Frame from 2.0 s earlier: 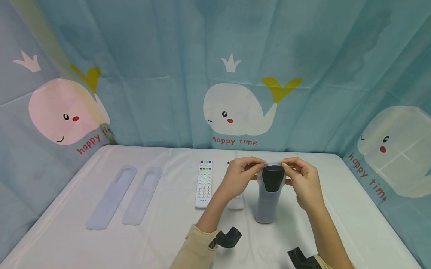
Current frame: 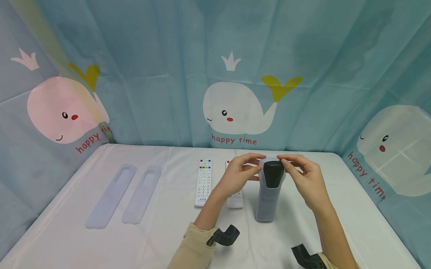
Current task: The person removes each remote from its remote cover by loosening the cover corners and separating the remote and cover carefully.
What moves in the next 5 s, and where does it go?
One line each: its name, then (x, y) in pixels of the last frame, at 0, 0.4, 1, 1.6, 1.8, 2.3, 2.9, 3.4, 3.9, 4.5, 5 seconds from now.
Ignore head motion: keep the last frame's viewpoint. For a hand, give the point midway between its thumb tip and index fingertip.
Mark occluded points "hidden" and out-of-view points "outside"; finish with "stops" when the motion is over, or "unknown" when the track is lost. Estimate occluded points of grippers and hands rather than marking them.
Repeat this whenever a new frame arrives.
black remote control: (270, 190) (269, 190) (269, 189) (269, 189) (270, 189) (271, 189) (272, 186) (268, 183) (263, 182) stops
translucent silicone remote cover: (269, 191) (269, 191) (268, 190) (268, 190) (268, 190) (270, 190) (270, 188) (266, 186) (261, 183) (255, 184) (256, 183)
left hand: (260, 164) (260, 163) (259, 163) (257, 169) (257, 175) (261, 186) (259, 191) (246, 193) (237, 189) (228, 181) (226, 181)
right hand: (278, 160) (274, 163) (271, 165) (270, 164) (271, 164) (276, 162) (286, 159) (291, 159) (288, 162) (281, 168) (285, 170)

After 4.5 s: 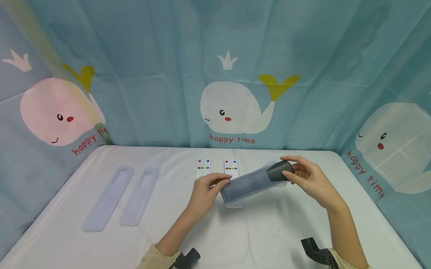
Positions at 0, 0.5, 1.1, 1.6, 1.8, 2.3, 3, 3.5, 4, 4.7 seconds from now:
black remote control: (257, 182) (259, 182) (260, 182) (260, 181) (259, 181) (259, 182) (260, 180) (264, 178) stops
left hand: (226, 181) (225, 181) (227, 186) (225, 186) (223, 187) stops
right hand: (280, 167) (283, 170) (283, 168) (284, 167) (283, 166) (282, 167) (286, 165) (290, 164) stops

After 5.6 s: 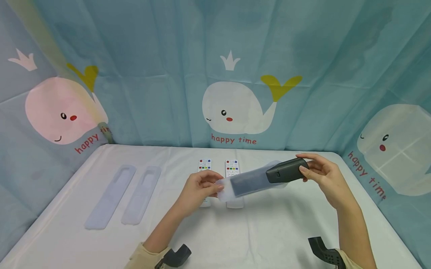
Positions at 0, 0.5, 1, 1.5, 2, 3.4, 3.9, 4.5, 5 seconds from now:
black remote control: (269, 177) (271, 176) (273, 176) (274, 175) (275, 176) (283, 174) (283, 174) (289, 173) (290, 173)
translucent silicone remote cover: (251, 182) (250, 182) (249, 182) (248, 182) (247, 182) (245, 182) (245, 182) (240, 183) (241, 188)
left hand: (218, 185) (217, 184) (216, 183) (215, 183) (214, 183) (212, 183) (210, 182) (207, 182) (211, 188)
right hand: (295, 163) (297, 162) (299, 161) (301, 161) (302, 161) (309, 161) (311, 162) (319, 163) (319, 162)

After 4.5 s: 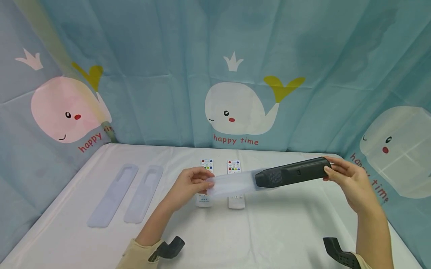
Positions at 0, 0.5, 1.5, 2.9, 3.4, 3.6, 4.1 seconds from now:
black remote control: (291, 173) (292, 173) (280, 179) (273, 179) (280, 175) (283, 174) (290, 170)
translucent silicone remote cover: (242, 183) (243, 188) (236, 211) (231, 215) (229, 213) (228, 213) (222, 209)
left hand: (209, 182) (214, 188) (232, 207) (231, 205) (230, 205) (228, 204) (223, 201)
right hand: (321, 164) (322, 163) (304, 161) (296, 164) (310, 158) (315, 157) (321, 156)

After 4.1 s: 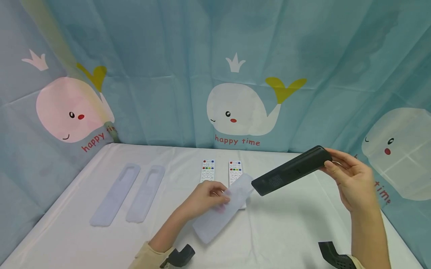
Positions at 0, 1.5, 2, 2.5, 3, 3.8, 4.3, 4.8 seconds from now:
black remote control: (292, 171) (282, 176) (281, 178) (280, 179) (277, 173) (273, 180) (271, 182) hidden
translucent silicone remote cover: (224, 209) (207, 196) (195, 198) (182, 199) (176, 199) (170, 198) (172, 197) hidden
left hand: (225, 201) (206, 186) (195, 187) (181, 188) (176, 188) (169, 187) (168, 188) unknown
right hand: (323, 157) (298, 162) (293, 163) (292, 164) (287, 169) (276, 186) (275, 188) unknown

